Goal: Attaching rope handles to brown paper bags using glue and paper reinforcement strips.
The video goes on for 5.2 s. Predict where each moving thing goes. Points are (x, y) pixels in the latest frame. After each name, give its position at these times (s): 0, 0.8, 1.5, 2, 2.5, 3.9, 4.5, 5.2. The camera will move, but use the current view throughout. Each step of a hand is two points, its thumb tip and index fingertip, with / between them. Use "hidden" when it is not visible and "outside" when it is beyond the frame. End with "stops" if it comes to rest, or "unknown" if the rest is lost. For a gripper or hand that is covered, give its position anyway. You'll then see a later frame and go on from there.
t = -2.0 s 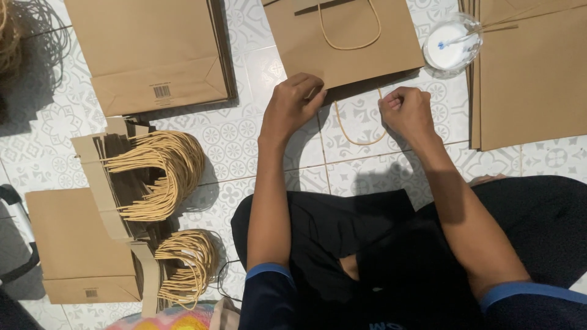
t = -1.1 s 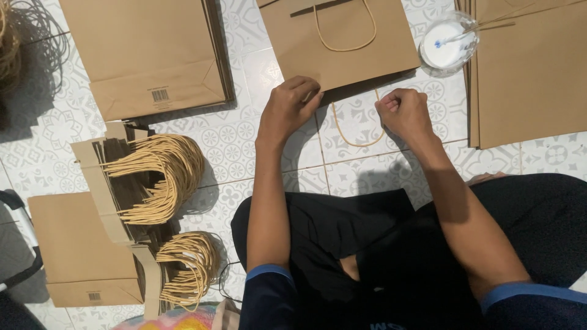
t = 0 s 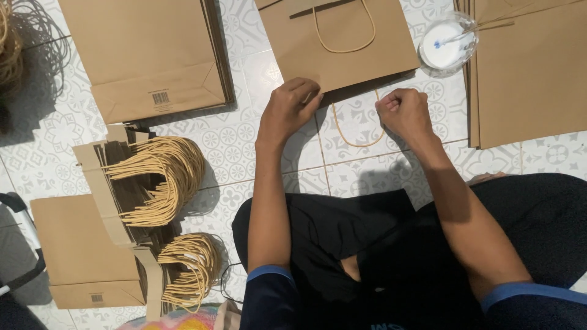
brown paper bag: (337, 33) (336, 33) (335, 33) (334, 34) (334, 33) (340, 21) (337, 22) (333, 37)
left hand: (322, 96)/(318, 91) (321, 98)/(319, 93) (321, 97)/(318, 92) (322, 96)/(319, 93) (321, 96)/(321, 92) (330, 107)/(331, 78) (328, 117)/(330, 84) (331, 120)/(327, 99)
right hand: (384, 108)/(384, 109) (383, 108)/(385, 108) (384, 109)/(385, 108) (384, 109)/(385, 108) (384, 109)/(386, 106) (334, 119)/(342, 83) (329, 129)/(335, 88) (334, 136)/(332, 104)

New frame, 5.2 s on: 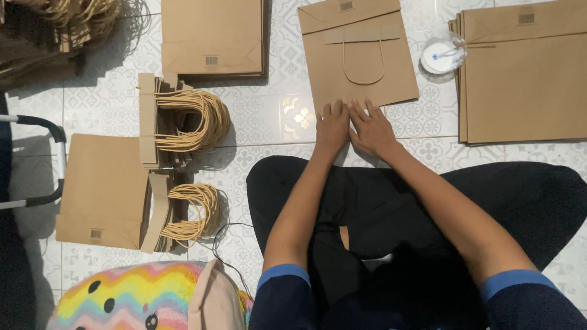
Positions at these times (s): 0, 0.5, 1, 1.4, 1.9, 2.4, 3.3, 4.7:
brown paper bag: (358, 55) (360, 57) (356, 53) (355, 56) (357, 55) (351, 56) (349, 57) (345, 60)
left hand: (346, 123)/(345, 106) (344, 123)/(350, 110) (331, 125)/(328, 106) (341, 124)/(343, 104) (341, 123)/(343, 101) (339, 123)/(346, 102) (336, 118)/(342, 106) (345, 117)/(359, 102)
right hand: (348, 130)/(350, 107) (349, 124)/(350, 101) (351, 123)/(350, 106) (349, 120)/(348, 103) (361, 117)/(370, 100) (368, 106)/(373, 85) (382, 114)/(374, 93) (373, 118)/(365, 96)

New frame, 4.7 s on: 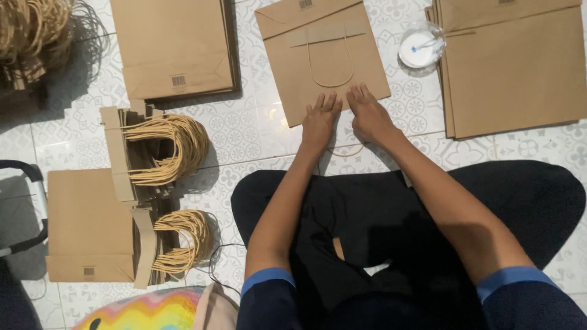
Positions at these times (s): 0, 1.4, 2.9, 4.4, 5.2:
brown paper bag: (323, 57) (320, 55) (320, 52) (322, 50) (390, 31)
rope handle with paper strip: (328, 47) (328, 47) (328, 47) (307, 92) (307, 56)
left hand: (330, 116)/(343, 99) (326, 111)/(342, 96) (305, 130)/(306, 110) (290, 99)/(291, 101) (282, 74)/(285, 77)
right hand: (360, 116)/(348, 92) (367, 115)/(353, 97) (375, 106)/(366, 85) (378, 85)/(393, 72) (434, 20)/(433, 21)

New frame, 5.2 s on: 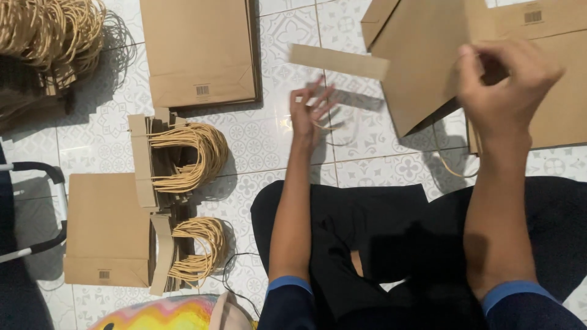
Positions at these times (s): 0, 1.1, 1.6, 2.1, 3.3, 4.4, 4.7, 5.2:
brown paper bag: (424, 57) (331, 70) stops
rope handle with paper strip: (337, 78) (333, 78) (342, 92) (353, 96) (366, 94) (375, 95) (379, 93) (380, 94)
thin glue brush with blue tip: (468, 58) (468, 58) (468, 58) (468, 58) (460, 53) (437, 41) (412, 48) (412, 51)
left hand: (305, 90)/(308, 93) (308, 94)/(313, 97) (303, 96)/(336, 93) (314, 101)/(328, 96) (340, 94)/(345, 87) (351, 96)/(354, 89) stops
right hand: (469, 47)/(468, 48) (381, 79)/(358, 81) (368, 100)/(363, 93) (440, 97)/(437, 85) (478, 44)/(480, 40) (462, 30)/(468, 24) (429, 42)/(432, 36) (429, 45)/(430, 41)

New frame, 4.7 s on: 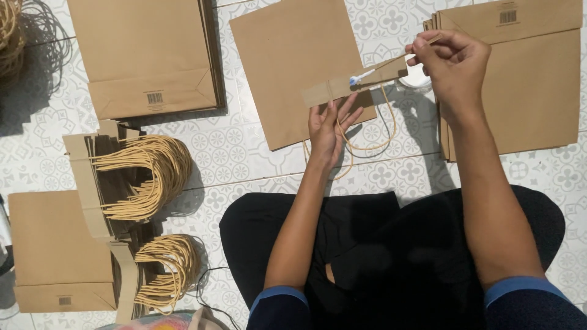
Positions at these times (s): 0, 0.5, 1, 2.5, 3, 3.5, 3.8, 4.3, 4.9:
thin glue brush with blue tip: (399, 59) (398, 61) (412, 53) (374, 70) (371, 73) (377, 71) (375, 72) (377, 72) (401, 56)
right hand: (416, 46)/(420, 39) (415, 48)/(417, 43) (437, 37)/(442, 30) (389, 57)/(392, 51) (383, 62)/(386, 57) (393, 57)/(395, 50) (390, 58)/(393, 52) (391, 57)/(394, 51) (423, 40)/(427, 36)

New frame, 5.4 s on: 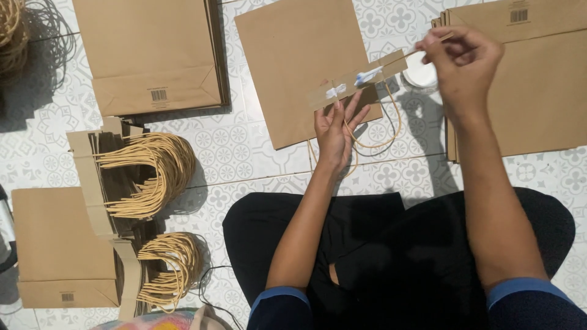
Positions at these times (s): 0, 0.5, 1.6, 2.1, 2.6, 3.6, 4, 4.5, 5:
thin glue brush with blue tip: (406, 57) (420, 51) (404, 59) (443, 43) (440, 45) (442, 46) (430, 47) (428, 48) (410, 58)
left hand: (338, 104)/(333, 87) (337, 104)/(330, 85) (337, 105)/(329, 86) (334, 106)/(325, 88) (333, 108)/(328, 98) (332, 108)/(317, 87) stops
right hand: (426, 41)/(432, 35) (444, 35)/(448, 32) (419, 49)/(421, 42) (473, 26)/(482, 21) (461, 31)/(468, 26) (461, 28)/(472, 27) (445, 36)/(453, 36) (444, 37)/(454, 40) (421, 47)/(430, 45)

